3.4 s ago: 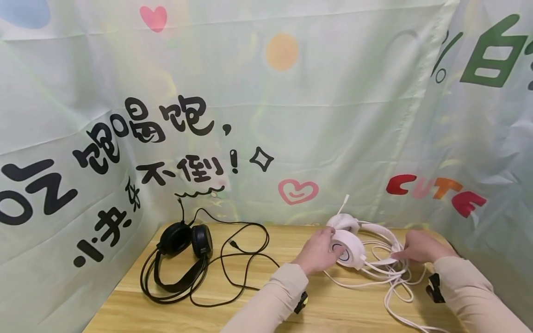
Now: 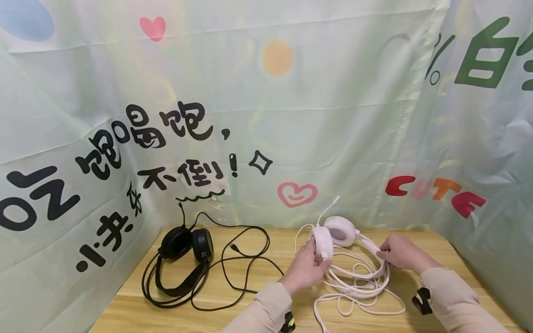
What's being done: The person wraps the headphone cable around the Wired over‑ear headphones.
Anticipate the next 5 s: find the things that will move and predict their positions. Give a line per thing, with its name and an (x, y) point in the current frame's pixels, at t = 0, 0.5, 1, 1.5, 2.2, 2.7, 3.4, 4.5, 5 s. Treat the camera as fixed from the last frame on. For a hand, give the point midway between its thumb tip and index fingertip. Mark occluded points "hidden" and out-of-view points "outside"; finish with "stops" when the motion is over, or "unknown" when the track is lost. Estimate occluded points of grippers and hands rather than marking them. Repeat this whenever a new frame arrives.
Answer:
white wired over-ear headphones: (347, 253) (343, 256) (335, 258) (331, 260) (323, 263) (318, 264) (315, 264) (317, 262) (320, 262)
left hand: (327, 251) (322, 253) (315, 253) (310, 258) (302, 274) (296, 284) (291, 276) (294, 266) (297, 261)
right hand: (385, 259) (376, 262) (370, 266) (367, 272) (357, 284) (349, 290) (344, 296) (341, 303) (337, 305)

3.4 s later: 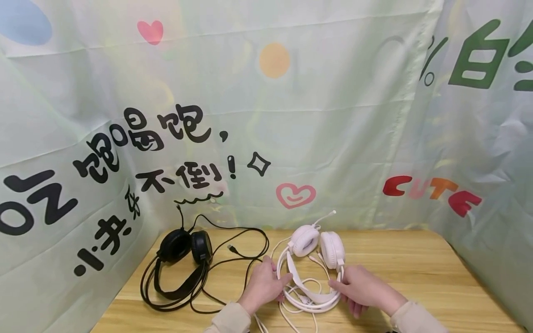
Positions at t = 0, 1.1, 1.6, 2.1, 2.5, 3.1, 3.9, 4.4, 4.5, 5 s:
left hand: (290, 276) (293, 267) (296, 262) (299, 261) (301, 271) (300, 269) (299, 260) (302, 262) (303, 263) (299, 254)
right hand: (343, 296) (340, 303) (336, 305) (335, 308) (334, 308) (332, 306) (328, 305) stops

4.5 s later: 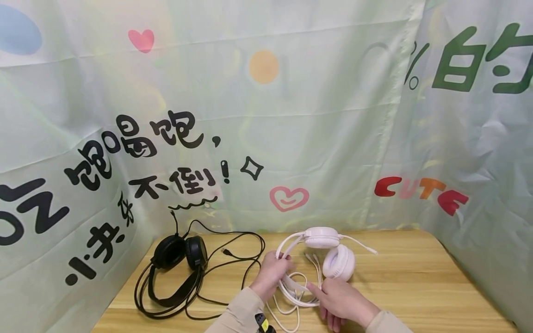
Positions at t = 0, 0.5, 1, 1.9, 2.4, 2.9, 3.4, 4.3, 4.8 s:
white wired over-ear headphones: (316, 262) (316, 261) (308, 258) (311, 259) (311, 259) (310, 259) (305, 258) (293, 253) (285, 255)
left hand: (298, 265) (293, 256) (285, 251) (289, 255) (291, 256) (290, 255) (283, 249) (259, 245) (253, 245)
right hand: (321, 305) (321, 304) (322, 305) (321, 298) (322, 299) (322, 299) (321, 299) (349, 259) (346, 262)

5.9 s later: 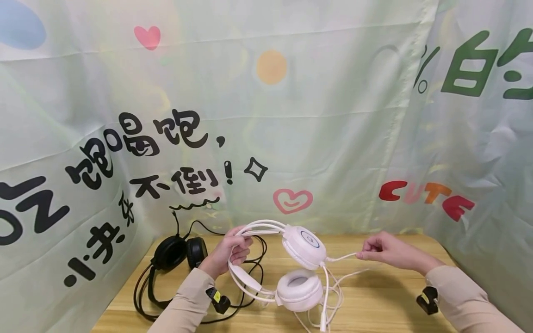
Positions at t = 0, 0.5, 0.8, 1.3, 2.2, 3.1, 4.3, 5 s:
white wired over-ear headphones: (282, 265) (278, 264) (278, 267) (285, 276) (289, 284) (289, 272) (285, 258) (279, 243)
left hand: (251, 246) (252, 241) (250, 243) (252, 249) (261, 256) (277, 251) (277, 225) (259, 219)
right hand: (371, 259) (372, 250) (367, 249) (359, 240) (333, 219) (304, 219) (287, 222) (288, 228)

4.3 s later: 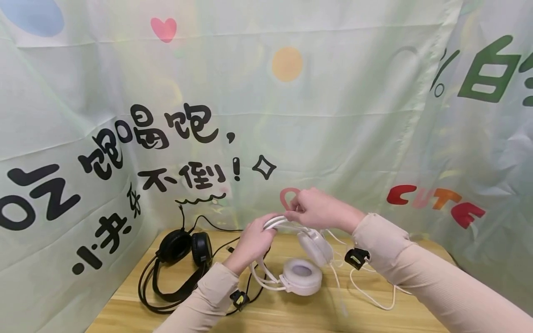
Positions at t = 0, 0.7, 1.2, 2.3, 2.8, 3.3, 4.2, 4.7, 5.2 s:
white wired over-ear headphones: (292, 257) (286, 242) (282, 236) (275, 217) (278, 218) (279, 220) (279, 216) (277, 212) (273, 210)
left hand: (284, 224) (266, 217) (261, 216) (248, 214) (248, 226) (249, 232) (246, 226) (244, 224) (241, 222)
right hand: (295, 221) (297, 228) (300, 232) (302, 252) (309, 258) (313, 266) (324, 279) (327, 280) (331, 280)

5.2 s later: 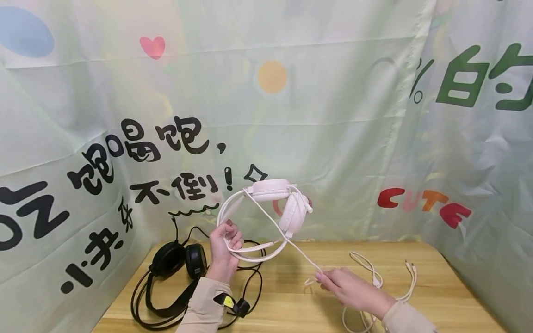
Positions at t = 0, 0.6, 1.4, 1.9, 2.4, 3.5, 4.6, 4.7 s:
white wired over-ear headphones: (265, 217) (261, 216) (261, 215) (264, 218) (275, 230) (288, 277) stops
left hand: (234, 231) (229, 230) (226, 228) (227, 230) (234, 233) (259, 251) (263, 252) (264, 253)
right hand: (325, 286) (332, 288) (342, 291) (346, 291) (354, 288) (360, 245) (348, 217) (347, 216)

